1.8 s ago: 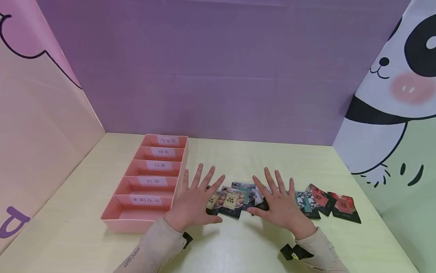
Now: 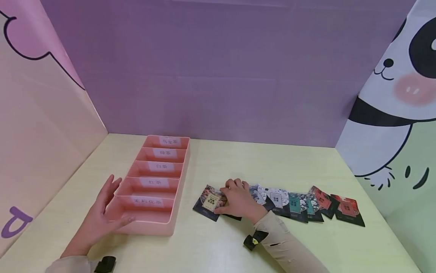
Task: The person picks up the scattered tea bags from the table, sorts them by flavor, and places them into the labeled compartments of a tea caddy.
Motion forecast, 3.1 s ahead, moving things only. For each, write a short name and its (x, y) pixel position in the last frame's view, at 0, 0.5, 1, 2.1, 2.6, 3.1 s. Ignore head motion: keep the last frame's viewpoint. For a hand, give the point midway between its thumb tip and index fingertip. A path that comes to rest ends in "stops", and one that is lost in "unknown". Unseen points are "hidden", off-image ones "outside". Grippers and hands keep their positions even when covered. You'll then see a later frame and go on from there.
black tea bag with yellow label: (210, 202) (211, 200) (212, 200) (209, 185) (206, 171) (198, 160)
left hand: (120, 193) (115, 195) (111, 197) stops
right hand: (211, 199) (213, 195) (217, 190) (212, 174) (210, 161) (203, 151)

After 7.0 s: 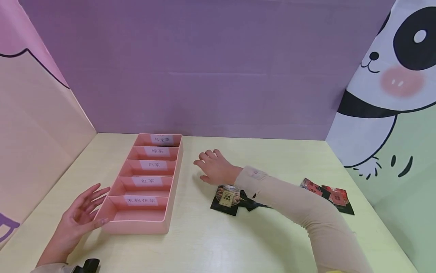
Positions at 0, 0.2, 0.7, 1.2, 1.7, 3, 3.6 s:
black tea bag with yellow label: (226, 199) (226, 199) (225, 199) (225, 197) (224, 189) (209, 166) (200, 148)
right hand: (192, 170) (201, 175) (216, 191) (218, 193) (218, 183) (206, 158) (198, 140)

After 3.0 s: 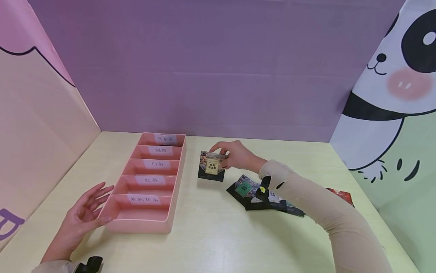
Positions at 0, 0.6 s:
black tea bag with yellow label: (212, 166) (203, 148)
right hand: (209, 158) (201, 140)

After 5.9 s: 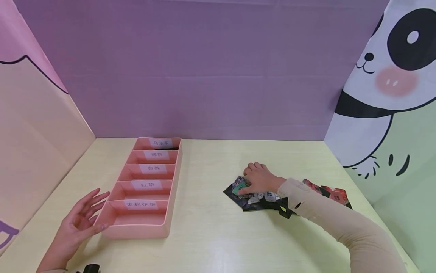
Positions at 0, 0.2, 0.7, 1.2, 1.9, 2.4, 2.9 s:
black tea bag with green label: (238, 190) (238, 189) (238, 186) (237, 183) (224, 172) (208, 162) (189, 155)
right hand: (236, 184) (237, 187) (232, 180) (232, 174) (221, 163) (207, 155) (189, 147)

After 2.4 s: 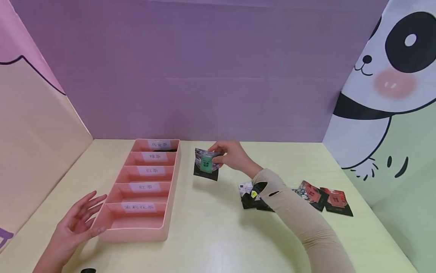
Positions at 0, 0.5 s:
black tea bag with green label: (206, 164) (188, 157)
right hand: (205, 156) (187, 149)

